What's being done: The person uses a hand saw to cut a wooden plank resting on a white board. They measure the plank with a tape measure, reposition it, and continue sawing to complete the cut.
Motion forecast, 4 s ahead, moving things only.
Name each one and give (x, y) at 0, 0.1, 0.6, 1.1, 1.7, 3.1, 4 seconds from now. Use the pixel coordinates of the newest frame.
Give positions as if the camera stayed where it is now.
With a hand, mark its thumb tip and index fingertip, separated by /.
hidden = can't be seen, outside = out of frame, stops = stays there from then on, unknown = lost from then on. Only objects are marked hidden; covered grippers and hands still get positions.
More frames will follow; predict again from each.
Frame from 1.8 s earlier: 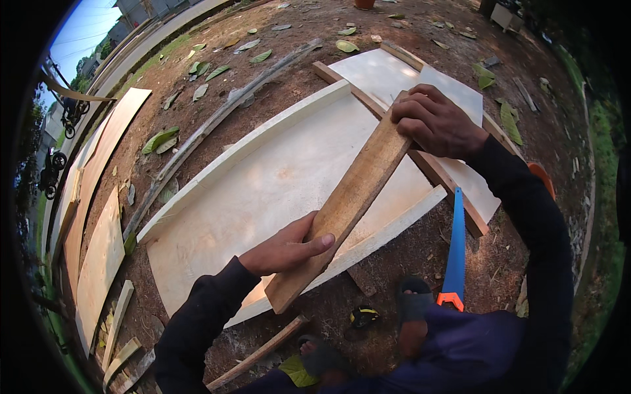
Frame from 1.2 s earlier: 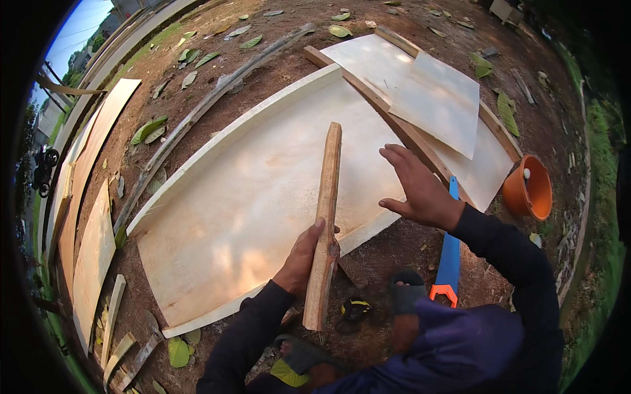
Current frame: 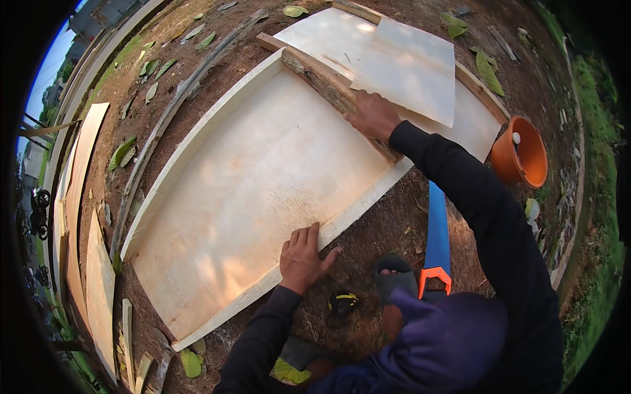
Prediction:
long bark-edged wooden plank: (255, 326) (255, 326) (255, 326) (255, 326) (255, 326) (255, 326) (252, 350)
left hand: (337, 249)/(316, 224) (337, 249)/(315, 224) (334, 247)/(316, 225) (331, 246)/(317, 228) (336, 245)/(321, 228) (337, 246)/(321, 227) (265, 354)/(249, 349)
right hand: (346, 116)/(361, 107) (347, 113)/(362, 105) (348, 110)/(361, 101) (348, 117)/(364, 109) (343, 108)/(360, 96) (299, 87)/(302, 70) (354, 251)/(340, 245)

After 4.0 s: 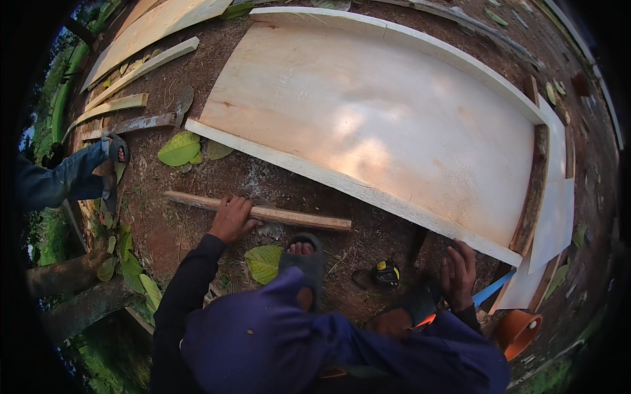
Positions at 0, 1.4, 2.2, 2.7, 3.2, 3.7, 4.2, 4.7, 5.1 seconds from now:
long bark-edged wooden plank: (258, 212) (392, 172) (386, 176) stops
yellow and black tape measure: (385, 273) (375, 275) (387, 251) (376, 263) (348, 253) (383, 153) (357, 207) (281, 273) (285, 270)
left hand: (259, 226)/(252, 206) (367, 167)/(361, 156) (390, 259)/(388, 238) (379, 268)/(370, 265) (366, 242)/(361, 243) (397, 134)/(398, 149) (376, 187)/(372, 198) (303, 249)/(293, 260) (307, 250)/(297, 257)
right hand: (446, 261)/(451, 248) (376, 290)/(383, 264) (390, 266)/(385, 252) (385, 262)/(390, 262) (488, 210)/(480, 213) (456, 217)/(459, 216) (458, 217)/(461, 217) (464, 221)/(464, 219) (464, 220)/(463, 219)

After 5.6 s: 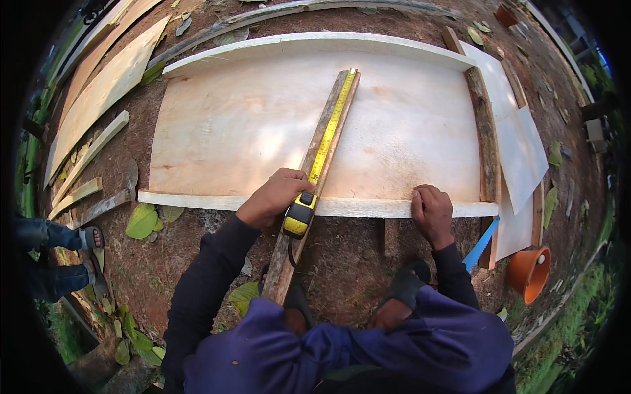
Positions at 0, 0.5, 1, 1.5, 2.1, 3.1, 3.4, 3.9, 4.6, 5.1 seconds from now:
long bark-edged wooden plank: (313, 182) (313, 182) (313, 182) (372, 172) (455, 179) (448, 182) (453, 179) stops
yellow and black tape measure: (300, 214) (273, 261) (263, 293) (266, 287) (304, 228) (298, 233) (303, 232) hidden hidden (315, 238)
left hand: (316, 188)/(310, 198) (289, 232)/(280, 244) (277, 265)/(266, 279) (280, 266)/(267, 274) (325, 206)/(307, 209) (320, 212)/(296, 210) (346, 188)/(334, 186) (395, 183)/(388, 184) (398, 181)/(389, 185) (401, 181)/(394, 182)
right hand: (417, 193)/(418, 194) (416, 198)/(417, 194) (335, 174)/(350, 158) (367, 152)/(361, 158) (472, 187)/(468, 185) (348, 238)/(346, 212) (346, 237)/(342, 211) (343, 240)/(342, 214) (341, 241)/(340, 218) (323, 256)/(328, 239)

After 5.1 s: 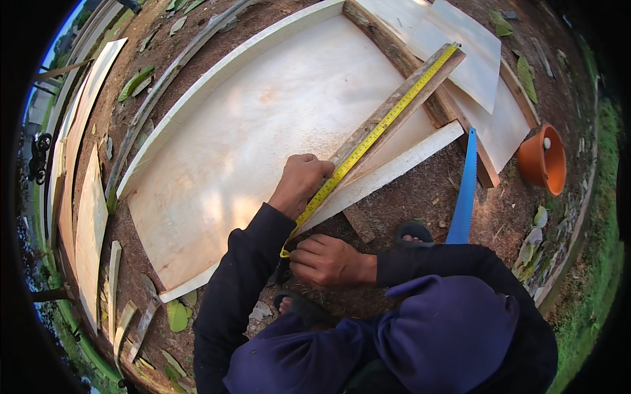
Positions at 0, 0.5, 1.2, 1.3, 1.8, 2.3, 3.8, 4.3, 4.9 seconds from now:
long bark-edged wooden plank: (373, 138) (368, 135) (371, 136) (372, 137) (377, 133) (376, 131) (369, 120) (361, 118) (397, 143)
yellow and black tape measure: (284, 268) (320, 250) (337, 228) (339, 228) (337, 222) (371, 217) (504, 211) hidden hidden
hand saw with orange handle: (462, 212) (462, 212) (462, 212) (462, 212) (462, 212) (462, 212) (462, 212) (462, 212) (472, 224)
left hand: (330, 169)/(323, 175) (330, 170)/(325, 175) (326, 174)/(321, 174) (329, 171)/(325, 173) (330, 168)/(322, 172) (325, 168)/(318, 171) (305, 171)/(304, 183) (299, 178)/(300, 185) (356, 164)/(336, 178)
right hand: (302, 277)/(297, 261) (308, 269)/(318, 252) (333, 240)/(339, 216) (334, 238)/(340, 218) (336, 235)/(340, 217) (359, 232)/(372, 199) (508, 208)/(520, 206) (466, 242)/(470, 237) (449, 277)/(458, 264)

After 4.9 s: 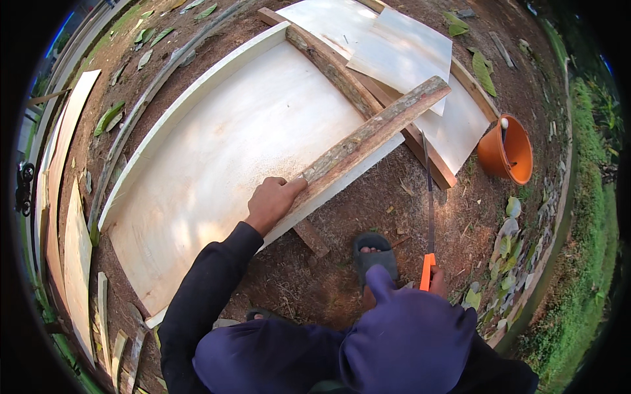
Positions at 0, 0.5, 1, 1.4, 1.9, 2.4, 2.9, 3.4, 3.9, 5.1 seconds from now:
long bark-edged wooden plank: (340, 160) (334, 166) (351, 164) (346, 164) (350, 160) (349, 161) (346, 162) (349, 162) (351, 164) (332, 122)
hand saw with orange handle: (431, 227) (481, 252) (367, 226) (339, 231) (345, 232) (351, 239) (337, 227) (343, 228) (345, 235) (442, 199)
left hand: (301, 184)/(288, 199) (312, 180)/(297, 197) (309, 183)/(294, 193) (303, 194)/(288, 193) (300, 194)/(286, 197) (302, 192)/(288, 197) (303, 188)/(289, 195) (306, 191)/(291, 196) (311, 213)/(291, 189) (319, 195)/(286, 185)
right hand: (418, 280)/(425, 266) (489, 309)/(491, 295) (400, 283)/(401, 253) (370, 291)/(370, 257) (370, 294)/(372, 261) (376, 294)/(378, 263) (365, 284)/(368, 251) (367, 285)/(370, 253) (371, 285)/(374, 255) (440, 271)/(435, 244)

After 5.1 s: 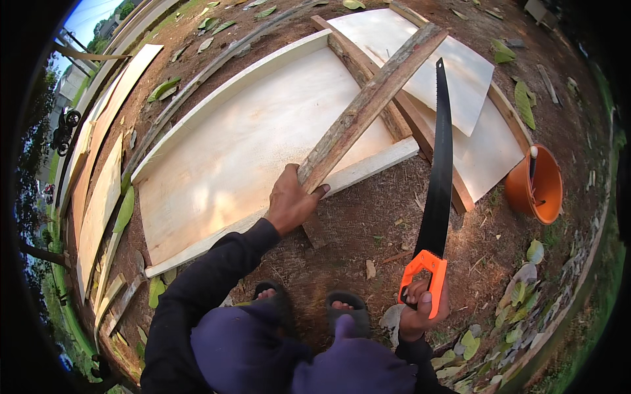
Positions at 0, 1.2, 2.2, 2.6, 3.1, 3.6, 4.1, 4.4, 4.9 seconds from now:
long bark-edged wooden plank: (353, 123) (314, 145) (324, 166) (319, 170) (316, 173) (316, 177) (314, 178) (306, 185) (311, 181)
hand saw with orange handle: (437, 207) (452, 228) (444, 226) (385, 218) (384, 220) (396, 206) (402, 197) (400, 209) (403, 197)
left hand: (327, 188)/(301, 174) (294, 149)/(313, 123) (325, 191)/(320, 146) (344, 171)/(317, 164) (351, 159)/(328, 159) (352, 161)/(337, 164) (343, 157)/(335, 163) (337, 160)/(329, 160) (344, 160)/(332, 162)
right hand: (426, 291)/(431, 263) (447, 295)/(451, 274) (438, 299)/(447, 274) (403, 296)/(413, 271) (396, 297)/(407, 271) (426, 288)/(435, 249) (450, 257)/(441, 247) (435, 264)/(429, 247) (439, 255)/(432, 233)

